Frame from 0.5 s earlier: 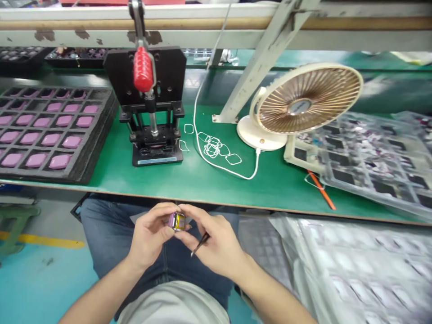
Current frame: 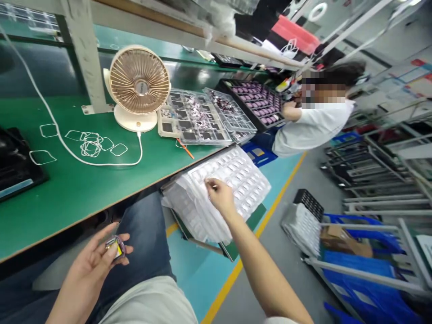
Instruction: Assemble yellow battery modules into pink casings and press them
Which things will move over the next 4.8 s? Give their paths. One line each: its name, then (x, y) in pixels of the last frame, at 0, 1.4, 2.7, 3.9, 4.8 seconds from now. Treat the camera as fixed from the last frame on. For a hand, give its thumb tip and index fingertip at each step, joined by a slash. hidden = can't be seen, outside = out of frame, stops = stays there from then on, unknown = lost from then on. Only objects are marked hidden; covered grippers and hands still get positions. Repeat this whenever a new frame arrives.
pink casing with yellow battery: (115, 249) (94, 265) (46, 276) (48, 274) (42, 288)
pink back cover: hidden (117, 230) (53, 270) (49, 270) (44, 289)
black tweezers: (212, 184) hidden (94, 283) (78, 279) (77, 242)
left hand: (120, 244)/(117, 225) (88, 265)/(103, 241) (46, 294)/(38, 261) (33, 282)/(33, 263) (44, 290)/(22, 288)
right hand: (205, 183)/(201, 186) (125, 229)/(124, 223) (76, 270)/(56, 273) (56, 280)/(58, 275) (43, 263)/(65, 279)

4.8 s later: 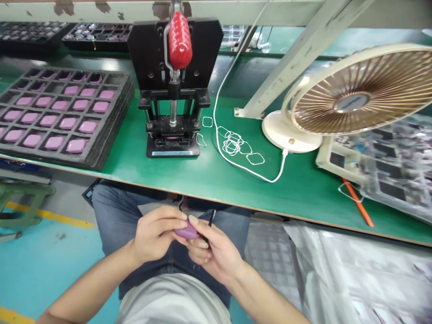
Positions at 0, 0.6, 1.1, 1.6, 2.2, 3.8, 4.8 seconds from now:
pink casing with yellow battery: (186, 230) (182, 221) (169, 161) (156, 154) (153, 141) hidden hidden
pink back cover: (187, 232) (183, 221) (169, 161) (156, 154) (153, 141) hidden hidden
black tweezers: (211, 219) (204, 251) (243, 114) (264, 1) hidden outside hidden
closed pink casing: hidden hidden hidden (167, 133) (177, 136) hidden hidden
left hand: (183, 231)/(189, 224) (179, 218)/(184, 215) (167, 165)/(173, 161) (154, 155)/(159, 150) (151, 147)/(157, 138) (175, 146)/(183, 128) (30, 83)/(27, 79)
right hand: (192, 215)/(191, 236) (188, 229)/(188, 231) (192, 109)/(195, 89) outside/(191, 4) (180, 141)/(172, 130) outside/(22, 62) unknown

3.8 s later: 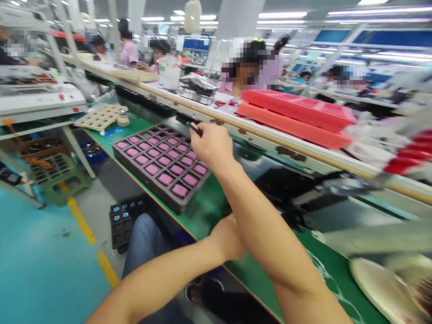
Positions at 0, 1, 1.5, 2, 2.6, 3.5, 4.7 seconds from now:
pink casing with yellow battery: hidden hidden hidden (190, 181) (262, 302) (259, 304) (242, 302)
black tweezers: (195, 129) hidden hidden outside outside outside outside
red-handled press lever: (412, 153) (376, 200) (359, 222) stops
left hand: (256, 239)/(271, 229) (171, 136)/(170, 132) (171, 128)/(167, 125) (195, 178)/(194, 179) (284, 311)/(264, 289) (277, 314)/(261, 284) (251, 295)/(239, 269)

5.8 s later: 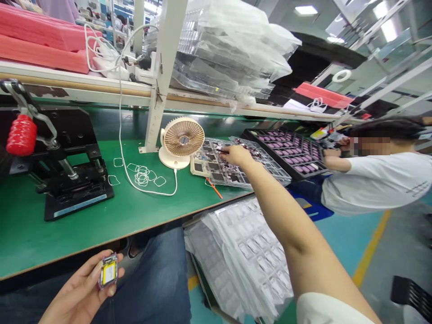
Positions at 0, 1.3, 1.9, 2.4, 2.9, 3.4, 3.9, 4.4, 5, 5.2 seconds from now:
pink casing with yellow battery: (109, 271) (113, 273) (112, 258) (96, 250) (92, 252) (119, 271) (165, 284) (159, 274) (112, 281) (108, 287)
black tweezers: (224, 151) (227, 151) (234, 146) (129, 271) (122, 273) (146, 274) (266, 246) (268, 247) (150, 247) (145, 251)
left hand: (106, 265)/(109, 250) (109, 268)/(112, 253) (107, 254)/(109, 247) (90, 251)/(90, 249) (92, 260)/(81, 246) (116, 281)/(112, 259) (165, 276)/(162, 269) (156, 268)/(157, 258) (110, 285)/(119, 262) (103, 289)/(115, 265)
right hand: (220, 156)/(224, 154) (221, 155)/(224, 152) (221, 149)/(220, 150) (118, 256)/(97, 257) (110, 260)/(94, 261) (120, 295)/(126, 254) (257, 244)/(259, 246) (254, 240)/(259, 245) (129, 262)/(132, 265) (124, 273)/(127, 268)

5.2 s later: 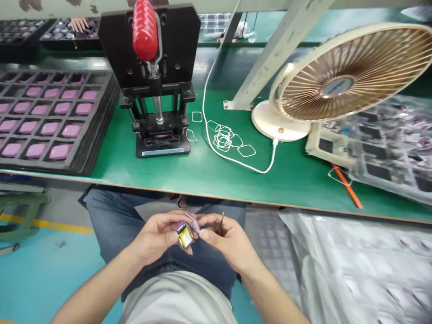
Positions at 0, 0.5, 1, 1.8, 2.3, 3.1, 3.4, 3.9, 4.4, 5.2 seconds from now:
pink casing with yellow battery: (185, 237) (181, 224) (181, 225) (183, 218) (183, 229) (174, 233) (171, 232) (169, 223) (165, 220) (164, 227)
pink back cover: (194, 223) (190, 226) (185, 226) (184, 218) (184, 229) (174, 234) (171, 232) (169, 223) (165, 220) (164, 229)
black tweezers: (221, 223) (221, 255) (213, 258) (198, 253) (196, 250) (189, 253) (186, 254) (198, 217) (190, 212) hidden
left hand: (181, 236)/(190, 221) (183, 237)/(182, 211) (183, 240)/(182, 212) (182, 223)/(183, 206) (180, 227)/(181, 215) (171, 233)/(176, 226) (168, 226)/(175, 226) (170, 235)/(168, 204) (161, 225)/(163, 205) (157, 228)/(161, 230)
right hand: (198, 232)/(197, 227) (195, 236)/(193, 228) (192, 238)/(187, 229) (189, 232)/(184, 222) (187, 237)/(187, 240) (179, 238)/(175, 229) (175, 237)/(176, 240) (175, 219)/(184, 234) (170, 215)/(174, 229) (167, 225)/(174, 240)

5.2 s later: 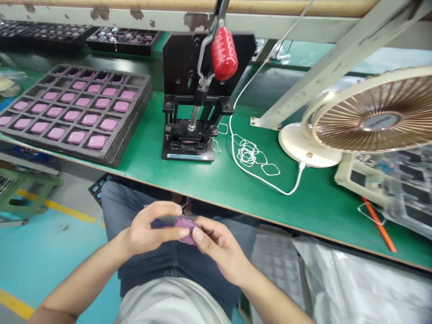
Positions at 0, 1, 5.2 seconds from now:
pink casing with yellow battery: (187, 229) (188, 161) hidden
pink back cover: (187, 230) (188, 161) hidden
red-handled press lever: (224, 54) outside (207, 109)
left hand: (179, 229)/(186, 231) (187, 163)/(192, 161) (130, 69)/(125, 67)

